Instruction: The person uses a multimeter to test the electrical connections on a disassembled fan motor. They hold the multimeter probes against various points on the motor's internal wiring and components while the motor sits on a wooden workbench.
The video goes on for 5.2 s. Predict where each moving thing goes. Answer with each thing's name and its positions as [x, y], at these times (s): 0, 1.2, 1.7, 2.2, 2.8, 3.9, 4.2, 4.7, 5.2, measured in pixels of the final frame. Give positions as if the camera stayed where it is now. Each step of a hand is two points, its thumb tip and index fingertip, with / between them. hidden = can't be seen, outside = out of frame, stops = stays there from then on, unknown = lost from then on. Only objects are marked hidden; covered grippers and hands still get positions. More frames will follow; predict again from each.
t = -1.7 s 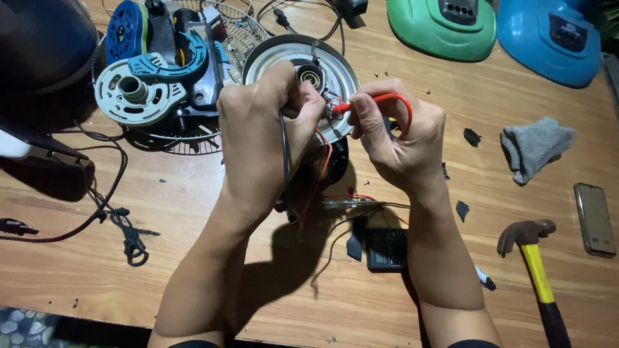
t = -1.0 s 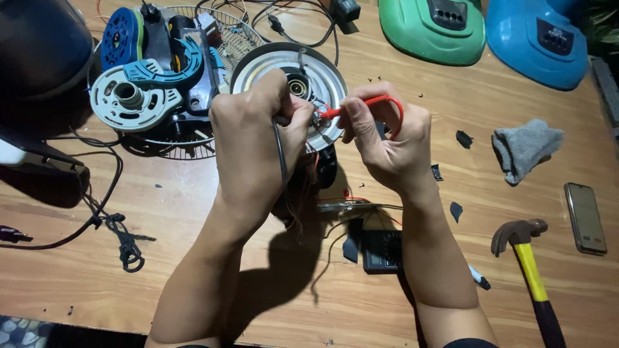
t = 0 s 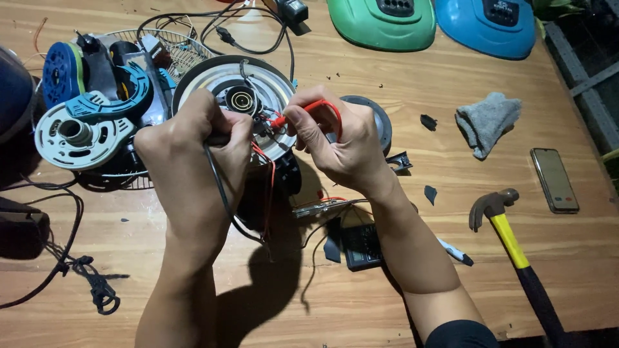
black multimeter probe: [217, 140] [213, 145] [214, 139] [218, 139] [225, 138] [245, 139] stops
left hand: [226, 112]/[217, 138] [228, 117]/[225, 147] [236, 110]/[228, 137] [239, 110]/[231, 139] [240, 107]/[238, 132] [247, 112]/[246, 138] stops
right hand: [291, 112]/[288, 114] [298, 100]/[291, 111] [299, 103]/[292, 110] [300, 103]/[293, 110] [298, 102]/[291, 109] [294, 99]/[288, 109] stops

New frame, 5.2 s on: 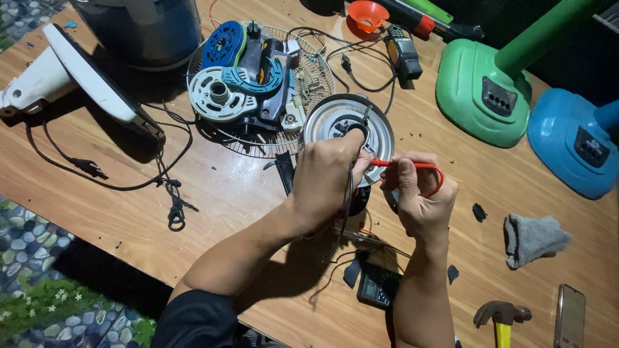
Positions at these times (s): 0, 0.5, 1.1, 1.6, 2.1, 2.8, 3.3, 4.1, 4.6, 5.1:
black multimeter probe: [352, 164] [352, 164] [351, 165] [349, 163] [340, 158] [342, 160] [335, 161] stops
left hand: [363, 147]/[352, 164] [364, 149]/[352, 164] [364, 149]/[352, 165] [362, 147]/[354, 160] [359, 143]/[345, 157] [359, 136]/[349, 163] [356, 138]/[340, 164] stops

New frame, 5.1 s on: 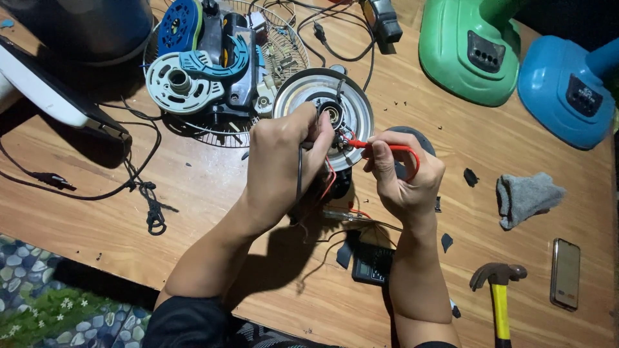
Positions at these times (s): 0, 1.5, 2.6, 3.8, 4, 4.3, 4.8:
left hand: [326, 114]/[311, 146] [329, 115]/[312, 145] [335, 116]/[315, 148] stops

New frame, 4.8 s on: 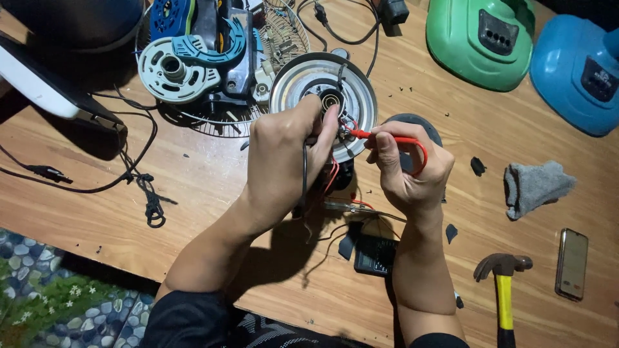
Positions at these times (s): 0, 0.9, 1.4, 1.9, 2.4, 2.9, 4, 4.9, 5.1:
black multimeter probe: [310, 140] [312, 144] [313, 144] [310, 151] [312, 142] [311, 153] [310, 147] stops

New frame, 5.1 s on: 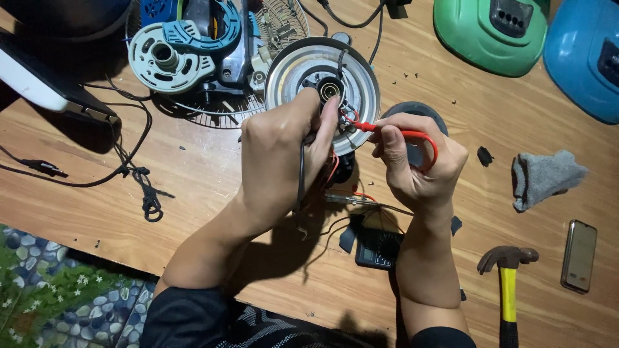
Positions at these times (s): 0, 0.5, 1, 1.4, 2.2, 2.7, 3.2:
right hand: [389, 129]/[384, 124] [380, 128]/[375, 124] [380, 130]/[376, 125] [378, 131]/[373, 125] stops

